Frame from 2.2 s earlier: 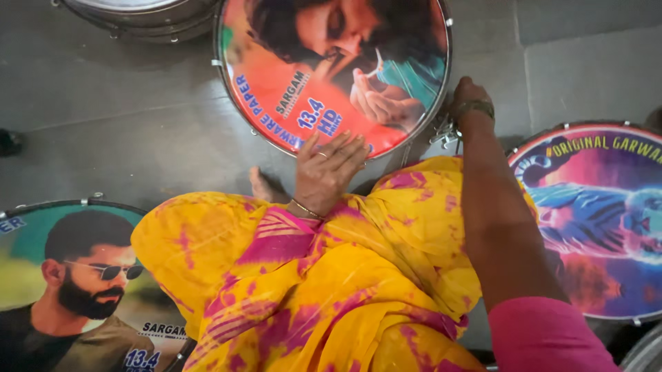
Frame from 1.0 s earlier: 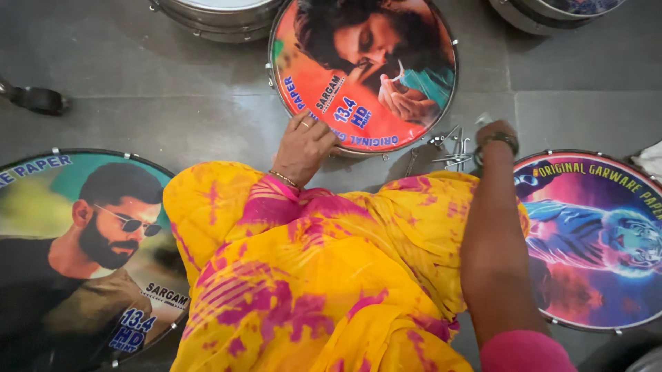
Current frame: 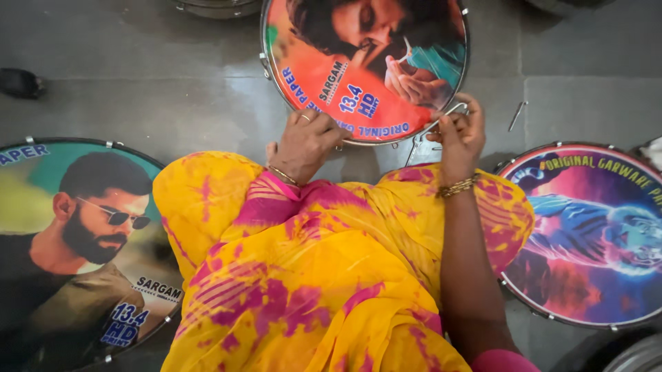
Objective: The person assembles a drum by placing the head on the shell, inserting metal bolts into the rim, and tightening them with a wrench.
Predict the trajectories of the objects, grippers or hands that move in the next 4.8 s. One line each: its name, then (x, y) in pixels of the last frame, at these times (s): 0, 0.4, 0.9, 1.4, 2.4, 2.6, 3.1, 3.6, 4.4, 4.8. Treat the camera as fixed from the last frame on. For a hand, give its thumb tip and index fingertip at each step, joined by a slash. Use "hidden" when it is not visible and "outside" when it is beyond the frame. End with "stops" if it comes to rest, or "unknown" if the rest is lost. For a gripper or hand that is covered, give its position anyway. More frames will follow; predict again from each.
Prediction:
drum with red portrait head: (364, 50) (351, 53) (352, 43) (362, 36) (353, 27) (350, 28) (350, 29) (349, 31) stops
metal hook bolt: (443, 118) (438, 121) (440, 110) (434, 125) (408, 131) (405, 132) (401, 134) (397, 133) (393, 128) (394, 136)
left hand: (332, 145)/(347, 135) (342, 143)/(345, 139) (339, 120)/(348, 117) (345, 115)/(354, 109) (363, 132)/(377, 117) (363, 132)/(377, 118) (362, 132)/(375, 118) (361, 129)/(374, 116) (370, 132)/(378, 118) (374, 138)/(386, 129)
right hand: (444, 116)/(461, 96) (440, 117)/(454, 101) (442, 106)/(447, 105) (436, 129)/(437, 126) (417, 136)/(416, 131) (414, 137)/(413, 132) (411, 138)/(408, 132) (404, 139)/(404, 134) (395, 142)/(397, 144) (395, 147)/(398, 143)

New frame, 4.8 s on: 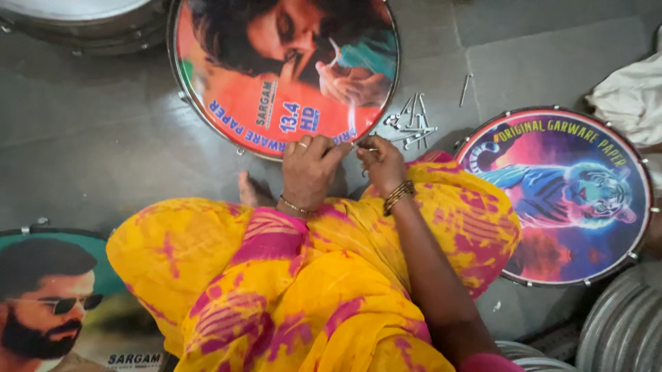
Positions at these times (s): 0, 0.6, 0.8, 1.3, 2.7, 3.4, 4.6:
metal hook bolt: (358, 144) (351, 142) (352, 143) (352, 149) (346, 148) stops
left hand: (339, 155)/(349, 145) (339, 154)/(347, 143) (338, 154)/(349, 143) (336, 156)/(349, 146) (355, 148)/(352, 143) stops
right hand: (361, 149)/(363, 144) (400, 116)/(399, 113) (401, 113)/(405, 120) (392, 111)/(392, 110) (343, 147)/(335, 150) (343, 147)/(336, 149) (338, 155)/(334, 148)

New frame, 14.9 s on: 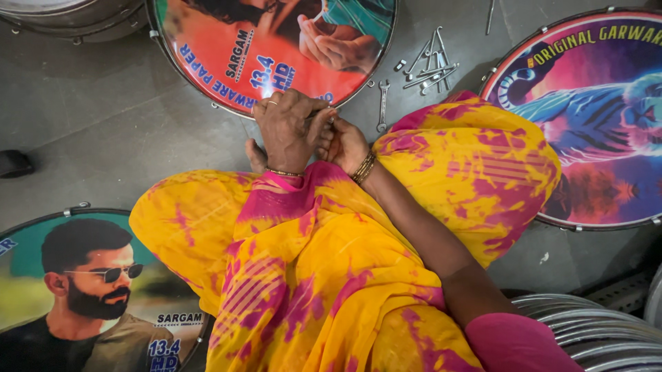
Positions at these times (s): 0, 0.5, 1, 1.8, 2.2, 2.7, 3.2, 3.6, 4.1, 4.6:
right hand: (336, 112)/(328, 121) (337, 112)/(327, 121) (335, 111)/(327, 121) (337, 110)/(328, 120) (336, 111)/(326, 122) (337, 110)/(327, 123) (339, 115)/(328, 124) (338, 113)/(328, 122) (337, 109)/(328, 121) (332, 125)/(329, 130)

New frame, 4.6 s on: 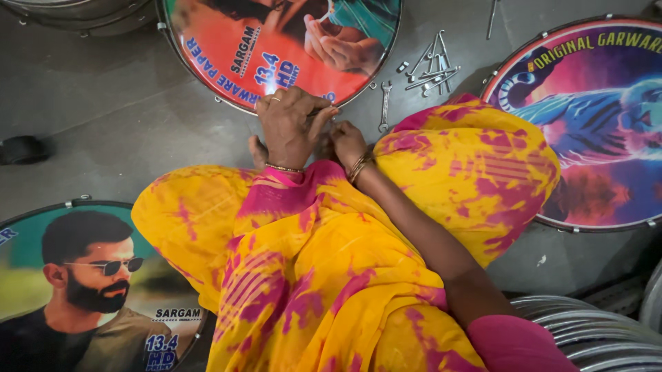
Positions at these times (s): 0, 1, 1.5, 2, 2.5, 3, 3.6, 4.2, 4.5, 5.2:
right hand: (333, 124)/(330, 129) (329, 132)/(352, 119) (338, 121)/(357, 114) (335, 112)/(328, 122) stops

